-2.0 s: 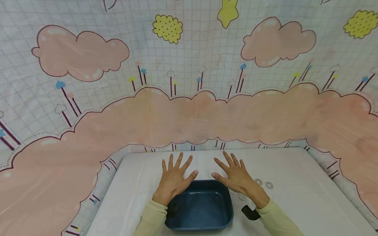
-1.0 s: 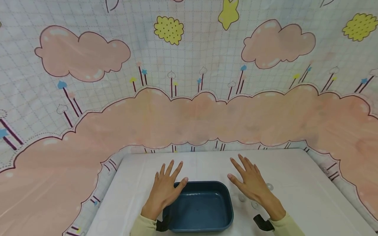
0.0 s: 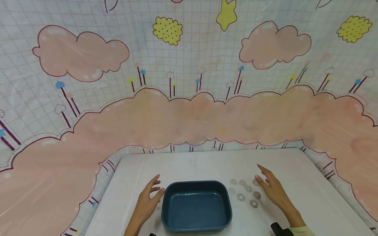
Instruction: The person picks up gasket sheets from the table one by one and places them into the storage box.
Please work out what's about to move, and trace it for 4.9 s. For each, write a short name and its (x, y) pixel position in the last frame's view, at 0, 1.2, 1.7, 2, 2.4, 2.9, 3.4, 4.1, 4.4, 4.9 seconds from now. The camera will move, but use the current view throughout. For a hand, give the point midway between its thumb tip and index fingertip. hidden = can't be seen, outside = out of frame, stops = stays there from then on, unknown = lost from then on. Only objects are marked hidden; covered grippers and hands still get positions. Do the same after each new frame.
round silver metal gasket: (267, 185) (267, 185) (266, 185) (267, 185) (267, 186) (264, 185) (259, 179) (242, 176) (232, 176) (217, 177)
left hand: (159, 181) (161, 198) (161, 198) (161, 198) (161, 198) (161, 198) (161, 196) stops
right hand: (253, 170) (264, 181) (264, 186) (264, 186) (265, 185) (263, 183) (256, 177) (240, 174) (230, 174) (215, 175)

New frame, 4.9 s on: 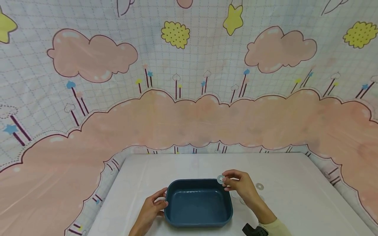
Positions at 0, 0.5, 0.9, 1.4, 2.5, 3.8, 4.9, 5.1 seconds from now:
round silver metal gasket: (221, 179) (208, 180) (198, 182) (186, 188) (179, 198) stops
right hand: (219, 177) (206, 178) (196, 181) (184, 185) (177, 197) (194, 185) (225, 178) (231, 178)

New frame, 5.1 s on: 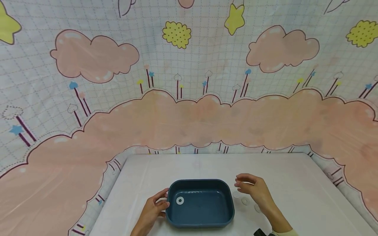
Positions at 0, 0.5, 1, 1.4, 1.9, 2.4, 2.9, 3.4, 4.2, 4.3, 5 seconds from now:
right hand: (232, 178) (249, 178) (258, 180) (259, 183) (260, 185) (259, 187) (259, 187) (260, 188) (262, 186) (262, 186) (257, 181)

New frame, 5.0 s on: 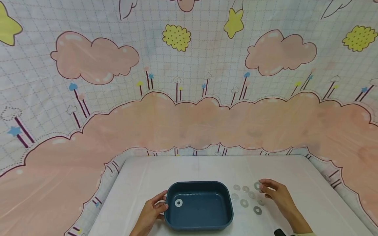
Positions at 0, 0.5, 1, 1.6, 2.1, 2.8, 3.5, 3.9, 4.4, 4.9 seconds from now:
round silver metal gasket: (258, 186) (252, 182) (244, 180) (230, 181) (218, 182) (202, 186) (192, 191) (189, 193) (187, 198) (189, 198)
right hand: (255, 183) (250, 179) (242, 179) (228, 178) (216, 179) (199, 183) (190, 188) (186, 192) (185, 196) (186, 197)

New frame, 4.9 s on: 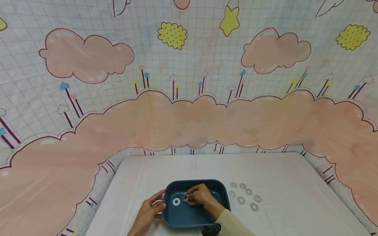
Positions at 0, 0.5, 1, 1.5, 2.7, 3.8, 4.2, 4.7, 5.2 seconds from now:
right hand: (184, 197) (188, 193) (193, 187) (206, 182) (240, 181) (254, 189) (254, 194) (253, 198) (254, 199)

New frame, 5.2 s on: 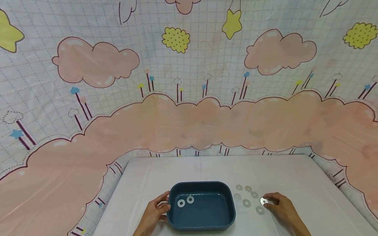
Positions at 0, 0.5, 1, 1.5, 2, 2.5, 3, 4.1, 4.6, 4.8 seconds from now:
round silver metal gasket: (264, 201) (265, 201) (264, 199) (260, 194) (251, 189) (239, 186) (231, 186) (205, 192) (195, 196) (191, 199)
right hand: (260, 201) (262, 200) (261, 196) (257, 192) (248, 186) (237, 183) (229, 183) (203, 190) (192, 195) (188, 197)

